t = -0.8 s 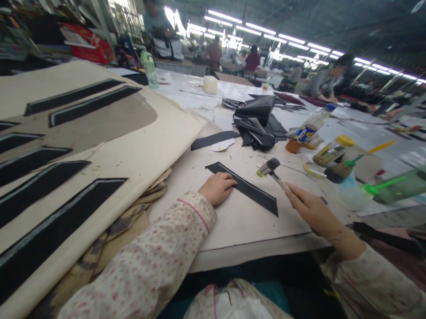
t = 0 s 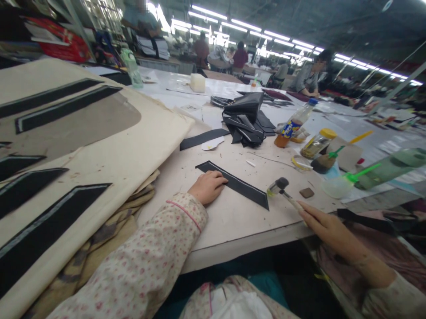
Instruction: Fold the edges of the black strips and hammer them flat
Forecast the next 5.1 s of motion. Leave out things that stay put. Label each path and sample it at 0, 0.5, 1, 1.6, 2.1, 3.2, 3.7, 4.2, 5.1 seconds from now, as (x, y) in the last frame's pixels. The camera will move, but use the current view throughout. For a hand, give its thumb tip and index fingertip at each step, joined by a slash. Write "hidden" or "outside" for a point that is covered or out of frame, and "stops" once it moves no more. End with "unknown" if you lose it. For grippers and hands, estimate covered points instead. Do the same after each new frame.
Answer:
small mallet with black handle: (299, 207) (284, 187) (245, 178) (266, 169) (274, 159) (286, 174) stops
black strip with folded edges: (236, 183) (236, 183) (231, 180) (254, 175) (239, 193) (242, 149) (246, 130) stops
left hand: (224, 185)/(229, 182) (223, 185)/(229, 182) (223, 185)/(228, 183) (223, 182)/(228, 180) (224, 188)/(226, 187) (228, 187)/(235, 182) (232, 188)/(234, 186) (220, 152)/(221, 148) (42, 125)/(10, 126)
right hand: (300, 214)/(293, 204) (284, 193)/(279, 183) (246, 179)/(240, 175) (267, 169)/(263, 175) (272, 163)/(268, 165) (260, 148)/(256, 148) (229, 142)/(226, 143) (212, 172)/(209, 172) (211, 172)/(208, 174)

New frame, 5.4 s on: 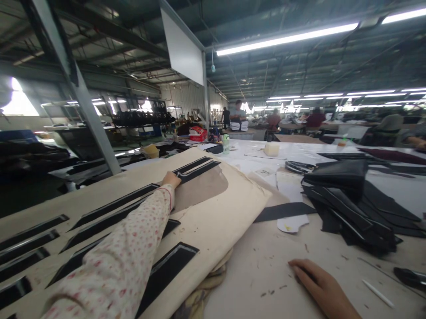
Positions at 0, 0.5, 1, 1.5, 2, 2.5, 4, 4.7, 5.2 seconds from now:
small mallet with black handle: (418, 281) (418, 281) (418, 281) (418, 281) (418, 281) (418, 281) (418, 281) outside outside
black strip with grey edges: (198, 171) (275, 150) outside outside outside outside outside outside outside
left hand: (181, 180)/(176, 176) (273, 162)/(283, 134) (318, 300)/(304, 245) (285, 303)/(282, 261) (273, 282)/(279, 278) (275, 286)/(280, 284) (286, 285)/(288, 289) outside outside

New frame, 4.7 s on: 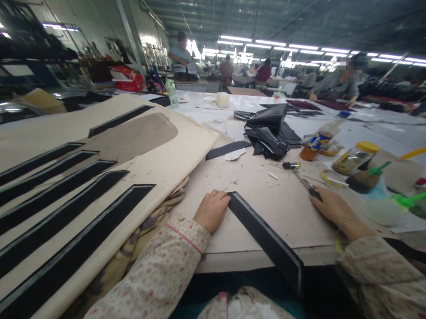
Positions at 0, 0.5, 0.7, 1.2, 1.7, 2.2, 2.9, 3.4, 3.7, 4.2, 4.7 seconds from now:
small mallet with black handle: (311, 190) (279, 202) (273, 203) (258, 212) (267, 201) (270, 210) (277, 192) stops
black strip with grey edges: (264, 233) (262, 232) (261, 231) (260, 232) (261, 231) (260, 233) (262, 232) (265, 215) (264, 214) (256, 215) (250, 214)
left hand: (228, 205)/(231, 203) (230, 214)/(237, 212) (231, 215)/(237, 212) (230, 214)/(237, 212) (230, 215)/(237, 212) (230, 214)/(237, 212) (229, 204)/(232, 197) (228, 199)/(227, 195) (231, 201)/(230, 195) (221, 209)/(226, 200) (210, 207)/(214, 203)
right hand: (311, 195)/(310, 188) (283, 206)/(278, 195) (271, 212)/(265, 198) (261, 215)/(252, 202) (265, 211)/(259, 198) (274, 214)/(266, 203) (271, 242)/(264, 216) (280, 220)/(262, 211) (288, 221)/(269, 220) (264, 218)/(259, 217) (223, 207)/(217, 202)

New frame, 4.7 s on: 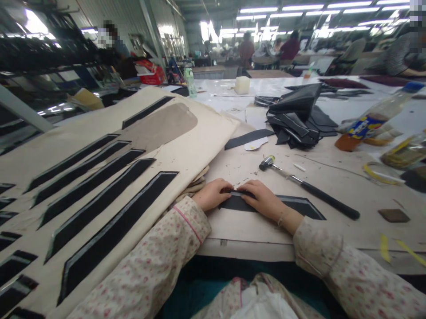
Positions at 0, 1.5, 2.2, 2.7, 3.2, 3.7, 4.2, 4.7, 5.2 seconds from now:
black strip with grey edges: (272, 206) (270, 204) (266, 203) (265, 203) (267, 204) (268, 204) (258, 218) (249, 240) (247, 241)
left hand: (229, 195)/(233, 192) (234, 197)/(243, 189) (240, 201)/(250, 199) (253, 202)/(251, 202) (258, 201)/(266, 200) (262, 202)/(266, 202) (252, 220)/(257, 212) (256, 190)/(259, 184) (258, 189)/(263, 188)
right hand: (243, 196)/(236, 191) (245, 198)/(237, 195) (263, 199)/(254, 198) (269, 198)/(260, 193) (278, 200)/(268, 198) (279, 202)/(271, 195) (294, 200)/(291, 180) (267, 195)/(262, 176) (275, 189)/(268, 187)

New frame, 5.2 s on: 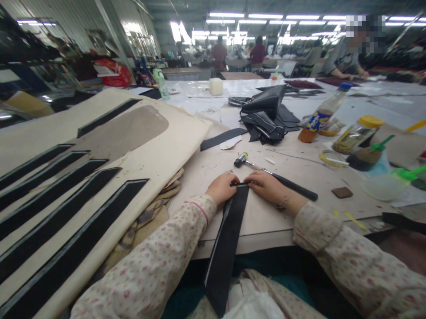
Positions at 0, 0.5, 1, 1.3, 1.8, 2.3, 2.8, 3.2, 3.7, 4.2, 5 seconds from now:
black strip with grey edges: (228, 239) (227, 240) (227, 239) (228, 239) (227, 240) (229, 219) (244, 194) (244, 194) (242, 193) (241, 194) (250, 197)
left hand: (235, 187)/(239, 185) (235, 187)/(241, 188) (233, 191)/(238, 192) (233, 189)/(237, 190) (223, 189)/(229, 192) (233, 198)/(235, 186) (267, 213)/(268, 212) (270, 211)/(268, 213) (269, 194)/(272, 195) (269, 194)/(272, 196) (254, 193)/(257, 191)
right hand: (250, 185)/(244, 184) (250, 186)/(244, 188) (254, 189)/(245, 190) (255, 185)/(247, 186) (245, 192)/(242, 193) (265, 191)/(267, 191) (288, 204)/(289, 207) (281, 193)/(280, 197) (285, 195)/(279, 196) (284, 197)/(282, 199) (281, 201)/(284, 203)

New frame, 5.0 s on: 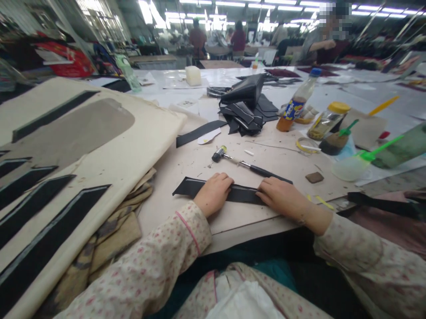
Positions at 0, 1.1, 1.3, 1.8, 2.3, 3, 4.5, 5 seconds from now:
small mallet with black handle: (253, 168) (253, 168) (253, 168) (258, 171) (322, 210) (288, 202) (232, 196) (229, 186)
black strip with grey edges: (230, 192) (227, 194) (228, 194) (225, 193) (224, 192) (225, 193) (219, 193) (219, 192)
left hand: (232, 189)/(236, 186) (226, 194)/(231, 190) (222, 194)/(226, 190) (223, 194)/(228, 188) (223, 193)/(228, 188) (222, 197)/(223, 195) (219, 207)/(223, 205) (219, 208)/(223, 207)
right hand: (259, 194)/(262, 195) (252, 197)/(247, 197) (256, 193)/(257, 196) (262, 178)/(256, 170) (324, 227)/(315, 207) (287, 215)/(280, 196) (239, 200)/(232, 188) (228, 195)/(223, 183)

